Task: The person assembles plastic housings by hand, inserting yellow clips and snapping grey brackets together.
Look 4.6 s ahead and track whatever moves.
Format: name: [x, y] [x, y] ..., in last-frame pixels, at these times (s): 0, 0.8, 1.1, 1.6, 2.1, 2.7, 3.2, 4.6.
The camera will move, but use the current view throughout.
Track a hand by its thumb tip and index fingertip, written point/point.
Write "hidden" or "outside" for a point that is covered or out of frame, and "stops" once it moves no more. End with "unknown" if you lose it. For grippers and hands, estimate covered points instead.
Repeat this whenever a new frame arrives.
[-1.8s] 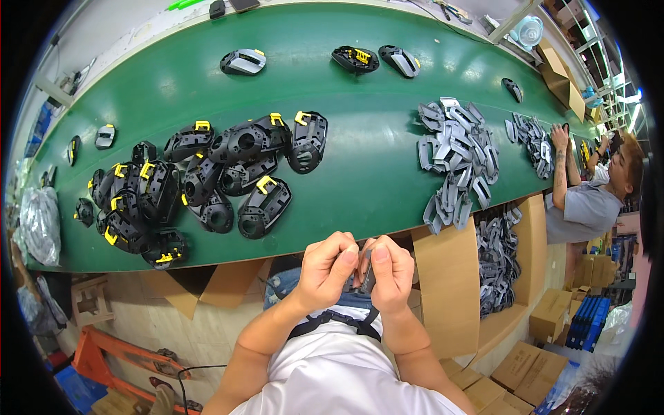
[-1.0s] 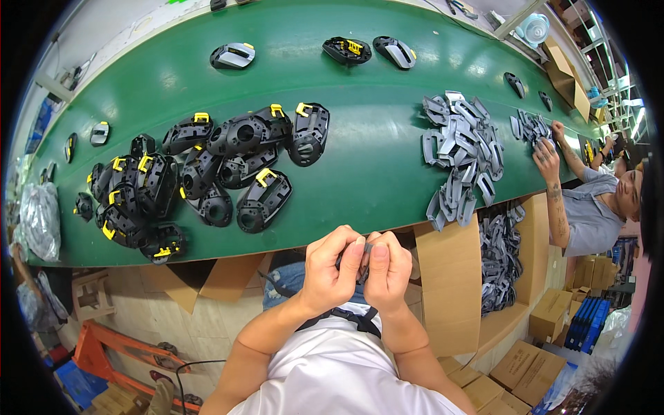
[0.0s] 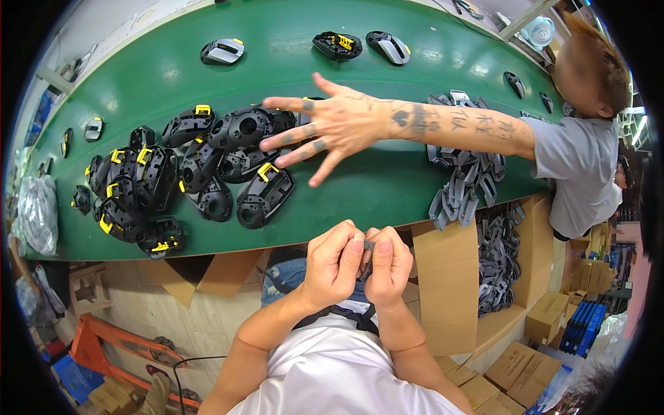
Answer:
grey plastic bracket: [367, 253] [368, 248] [365, 245] [365, 245] [368, 247] [370, 242] [371, 214] [339, 222]
black housing with yellow clip: [240, 130] [240, 130] [240, 130] [240, 130] [240, 130] [240, 130] [240, 130] [323, 213]
left hand: [361, 237]/[359, 251] [364, 232]/[361, 247] [360, 230]/[357, 246] [361, 230]/[357, 245] [364, 235]/[362, 246] [362, 229]/[363, 239] [307, 172]/[291, 148] [303, 194]/[317, 179]
right hand: [383, 239]/[371, 257] [385, 233]/[373, 254] [381, 230]/[370, 250] [381, 230]/[369, 250] [383, 232]/[373, 253] [391, 227]/[375, 248] [373, 225]/[379, 197] [358, 228]/[367, 207]

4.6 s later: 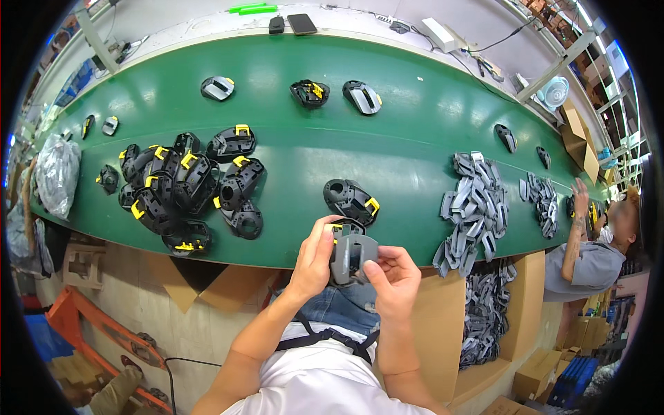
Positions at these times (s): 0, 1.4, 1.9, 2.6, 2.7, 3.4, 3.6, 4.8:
grey plastic bracket: [355, 258] [376, 285] [366, 280] [366, 248] [365, 246] [358, 230] [360, 231] [384, 268]
black housing with yellow clip: [345, 247] [365, 279] [358, 284] [363, 259] [363, 260] [365, 244] [367, 247] [407, 264]
left hand: [330, 230]/[341, 220] [370, 299]/[365, 263] [362, 290]/[358, 264] [365, 244]/[358, 231] [364, 246]/[359, 230] [351, 239]/[345, 217] [355, 237]/[351, 216] [385, 232]/[390, 226]
right hand: [371, 265]/[380, 249] [379, 295]/[393, 279] [374, 289]/[373, 273] [370, 271]/[371, 250] [375, 267]/[371, 250] [346, 279]/[372, 250] [349, 281]/[374, 254] [416, 281]/[401, 257]

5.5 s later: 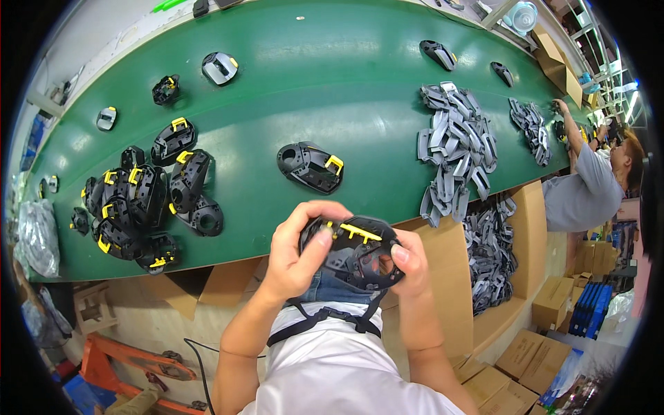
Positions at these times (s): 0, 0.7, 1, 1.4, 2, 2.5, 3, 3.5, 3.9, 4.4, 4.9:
grey plastic bracket: [340, 259] [351, 262] [358, 263] [355, 265] [355, 266] [350, 259] [353, 254] [350, 255] [357, 259] hidden hidden
black housing with yellow clip: [353, 250] [353, 238] [360, 243] [356, 245] [355, 247] [350, 241] [349, 235] [353, 237] [359, 239] [367, 231] [361, 228]
left hand: [327, 234]/[341, 218] [338, 227]/[342, 217] [347, 233]/[345, 230] [342, 234]/[339, 230] [338, 243]/[340, 230] [331, 234]/[336, 232] [346, 236]/[340, 217] [345, 228]/[344, 228] [340, 223]/[348, 226] [359, 232]/[350, 213] [357, 227]/[351, 212]
right hand: [399, 247]/[362, 229] [364, 247]/[358, 234] [387, 237]/[372, 239] [383, 245]/[360, 234] [390, 248]/[363, 237] [387, 243]/[364, 232] [360, 235]/[368, 218] [360, 240]/[364, 227] [368, 246]/[374, 230] [376, 227]/[377, 221] [369, 227]/[374, 219]

